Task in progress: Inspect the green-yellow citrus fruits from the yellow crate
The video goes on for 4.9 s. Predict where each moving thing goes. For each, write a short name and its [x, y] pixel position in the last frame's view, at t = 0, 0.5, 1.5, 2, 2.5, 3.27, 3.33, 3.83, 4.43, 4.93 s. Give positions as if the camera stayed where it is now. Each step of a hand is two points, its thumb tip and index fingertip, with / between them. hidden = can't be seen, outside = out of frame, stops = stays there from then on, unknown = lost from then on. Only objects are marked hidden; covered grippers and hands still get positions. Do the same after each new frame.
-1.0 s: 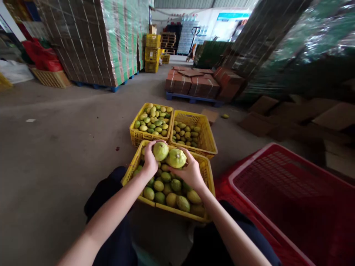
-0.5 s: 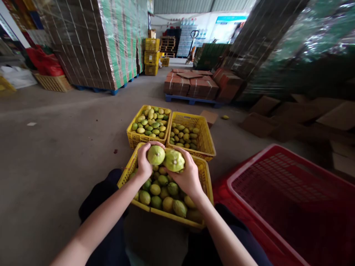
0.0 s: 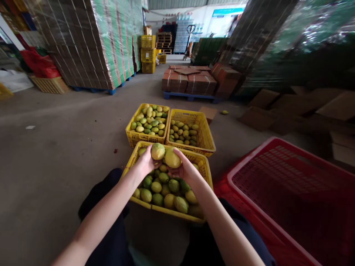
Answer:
small round green citrus: [158, 151] [156, 151] [151, 153] [153, 150] [156, 151] [157, 153] [158, 154] [163, 158] [164, 158] [158, 161]
large bumpy yellow-green citrus: [172, 158] [171, 158] [172, 153] [174, 157] [173, 157] [176, 161] [177, 161] [181, 164] [180, 152] [167, 149]
left hand: [151, 145]/[159, 147] [150, 145]/[158, 147] [146, 143]/[150, 143] [147, 138]/[151, 141] [151, 140]/[155, 143] [153, 146]/[158, 145] [154, 147]/[159, 145] [160, 149]/[165, 147] [160, 150]/[166, 145] [155, 146]/[159, 150]
right hand: [172, 150]/[166, 160] [173, 151]/[165, 161] [163, 161]/[175, 145] [173, 148]/[172, 148] [179, 146]/[171, 147] [178, 148]/[174, 150] [178, 149]/[174, 150] [184, 152]/[180, 151] [179, 147]/[181, 145] [151, 168]/[158, 153]

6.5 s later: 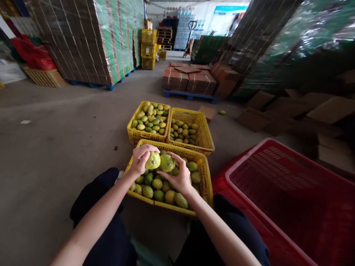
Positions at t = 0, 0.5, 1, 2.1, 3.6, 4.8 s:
small round green citrus: [167, 163] [167, 160] [172, 163] [171, 159] [176, 162] [164, 156]
large bumpy yellow-green citrus: [152, 160] [150, 155] [157, 157] [155, 154] [157, 157] [160, 171]
left hand: [151, 151]/[156, 154] [144, 142]/[154, 148] [154, 147]/[158, 150] [150, 144]/[153, 144] [155, 146]/[161, 146] [156, 156]/[155, 150]
right hand: [158, 171]/[170, 156] [158, 169]/[170, 153] [169, 152]/[168, 158] [172, 153]/[170, 153] [176, 151]/[176, 153] [148, 179]/[164, 159]

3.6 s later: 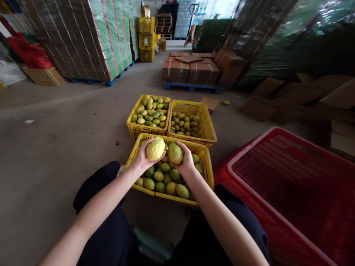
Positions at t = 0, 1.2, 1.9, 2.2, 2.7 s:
small round green citrus: [175, 153] [162, 147] [149, 152] stops
large bumpy yellow-green citrus: [156, 149] [157, 162] [166, 154] stops
left hand: [153, 138]/[160, 138] [155, 147]/[153, 142] [143, 140]/[156, 147] [147, 138]/[157, 146] [150, 136]/[156, 141]
right hand: [175, 142]/[175, 144] [146, 171]/[161, 150] [158, 160]/[168, 144] [158, 160]/[170, 145] [158, 160]/[171, 143]

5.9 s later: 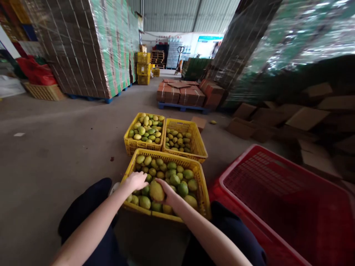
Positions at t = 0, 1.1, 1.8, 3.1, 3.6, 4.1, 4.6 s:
large bumpy yellow-green citrus: [157, 191] [189, 201] stops
pale green oval citrus: hidden hidden hidden [184, 178] [192, 179] [187, 169] [182, 173]
left hand: [147, 183]/[146, 178] [139, 181]/[139, 182] [144, 176]/[143, 176] [155, 171]/[151, 172] [149, 184]/[148, 175] [152, 170]/[150, 163] [144, 153]/[152, 157]
right hand: [155, 178]/[153, 183] [203, 167]/[199, 161] [209, 173]/[210, 170] [184, 167]/[181, 168] [193, 170]/[192, 171] [191, 164]/[187, 162] [179, 168]/[177, 169]

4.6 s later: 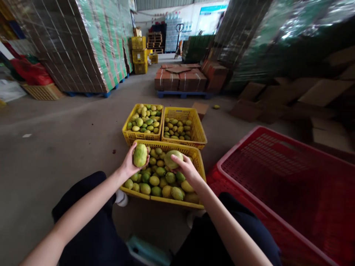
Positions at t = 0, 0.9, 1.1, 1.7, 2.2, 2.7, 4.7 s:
pale green oval citrus: [174, 159] [167, 153] [166, 157] [164, 158] [165, 157] [171, 157] [149, 148]
bright green-yellow oval citrus: [140, 155] [149, 152] [148, 157] [150, 151] [153, 152] [151, 149] [146, 169]
left hand: [138, 143]/[146, 147] [141, 141]/[151, 147] [142, 146]/[154, 150] [147, 138]/[154, 141] [148, 138]/[153, 138] [148, 141]/[157, 141] [141, 134]/[149, 138]
right hand: [170, 154]/[170, 155] [158, 163]/[172, 148] [157, 167]/[173, 151] [160, 158]/[168, 153] [165, 152]/[166, 151] [172, 145]/[171, 149] [146, 172]/[143, 160]

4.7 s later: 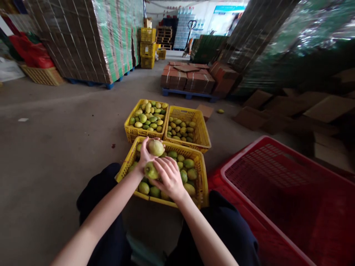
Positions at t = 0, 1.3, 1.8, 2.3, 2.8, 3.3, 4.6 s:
bright green-yellow oval citrus: [152, 171] [170, 153] [168, 161] [170, 159] [175, 161] [171, 160] [175, 160]
left hand: [149, 132]/[156, 137] [153, 140]/[157, 143] [156, 146]/[157, 142] [151, 142]/[152, 142] [149, 141]/[152, 141] [152, 141]/[156, 141] [150, 143]/[154, 140]
right hand: [150, 174]/[150, 161] [162, 156]/[172, 147] [169, 151]/[167, 154] [174, 151]/[170, 152] [179, 150]/[177, 153] [174, 149]/[171, 151] [179, 154]/[177, 152]

